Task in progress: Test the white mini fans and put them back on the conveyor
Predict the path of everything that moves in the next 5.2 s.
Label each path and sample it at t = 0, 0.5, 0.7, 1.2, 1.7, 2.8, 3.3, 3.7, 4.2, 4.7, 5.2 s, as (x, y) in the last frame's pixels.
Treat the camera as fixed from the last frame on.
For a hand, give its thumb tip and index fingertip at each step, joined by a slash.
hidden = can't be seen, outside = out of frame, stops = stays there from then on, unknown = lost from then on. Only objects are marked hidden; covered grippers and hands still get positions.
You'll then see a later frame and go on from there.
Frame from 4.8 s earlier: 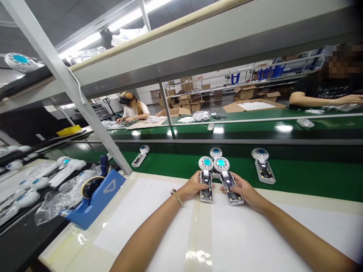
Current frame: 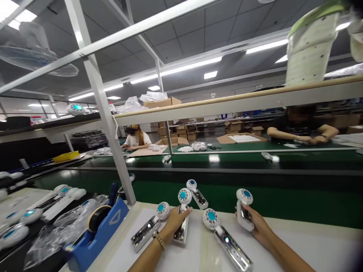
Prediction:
white mini fan: (183, 215) (185, 209) (185, 210) (188, 210) (189, 210) (191, 210) (191, 210) (190, 212) (199, 194) stops
white mini fan: (245, 209) (234, 210) (233, 210) (234, 209) (234, 209) (235, 207) (235, 205) (234, 206) (224, 191) (217, 185) (217, 185)
white mini fan: (150, 227) (150, 227) (150, 227) (150, 227) (150, 227) (150, 227) (150, 227) (150, 227) (150, 227) (154, 231) (183, 222)
white mini fan: (226, 239) (226, 239) (226, 239) (226, 239) (226, 239) (226, 239) (226, 239) (226, 239) (226, 239) (220, 242) (244, 223)
left hand: (190, 209)/(185, 212) (188, 213)/(186, 207) (190, 215)/(186, 208) (192, 215)/(189, 208) (193, 216)/(189, 208) (194, 220)/(192, 209) (194, 220)/(192, 209) (191, 212)/(190, 208) (200, 190)/(195, 186) (167, 228)/(162, 220) (189, 206)/(190, 212)
right hand: (240, 203)/(239, 204) (238, 213)/(240, 205) (237, 213)/(240, 206) (237, 212)/(240, 206) (237, 213)/(240, 205) (238, 215)/(239, 204) (237, 214)/(239, 205) (239, 213)/(237, 206) (228, 189)/(230, 186) (213, 238)/(213, 235) (239, 211)/(233, 216)

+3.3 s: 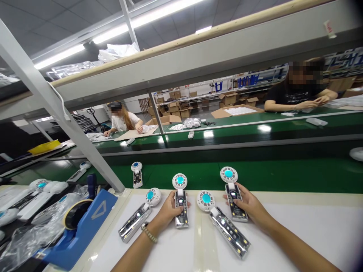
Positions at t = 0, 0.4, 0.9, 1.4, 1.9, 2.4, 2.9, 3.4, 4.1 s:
white mini fan: (181, 200) (179, 203) (189, 181) stops
white mini fan: (234, 193) (232, 196) (219, 174) (210, 173) stops
white mini fan: (139, 215) (139, 215) (139, 215) (144, 221) (174, 208) (180, 207) (185, 208) (184, 206) (184, 205)
white mini fan: (222, 223) (222, 223) (222, 223) (215, 231) (242, 208) (234, 201) stops
left hand: (186, 207)/(183, 194) (181, 200)/(182, 194) (191, 174)/(186, 169) (157, 218)/(151, 209) (180, 193)/(181, 197) (185, 201)/(184, 196) (190, 214)/(188, 200) (189, 211)/(187, 198) (189, 209)/(187, 196)
right hand: (234, 196)/(234, 183) (235, 195)/(232, 185) (223, 168)/(225, 164) (207, 224)/(207, 220) (236, 193)/(228, 197) (232, 197)/(229, 190) stops

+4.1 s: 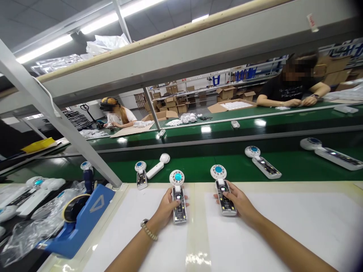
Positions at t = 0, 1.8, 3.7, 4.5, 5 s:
white mini fan: (223, 190) (313, 135) hidden (172, 32) (172, 32)
white mini fan: (263, 162) (263, 162) hidden (194, 193) (192, 200)
white mini fan: (330, 154) (330, 154) hidden (227, 125) (212, 125)
left hand: (183, 199)/(181, 189) (173, 194)/(170, 185) unknown
right hand: (223, 189)/(222, 181) (289, 194)/(276, 202) unknown

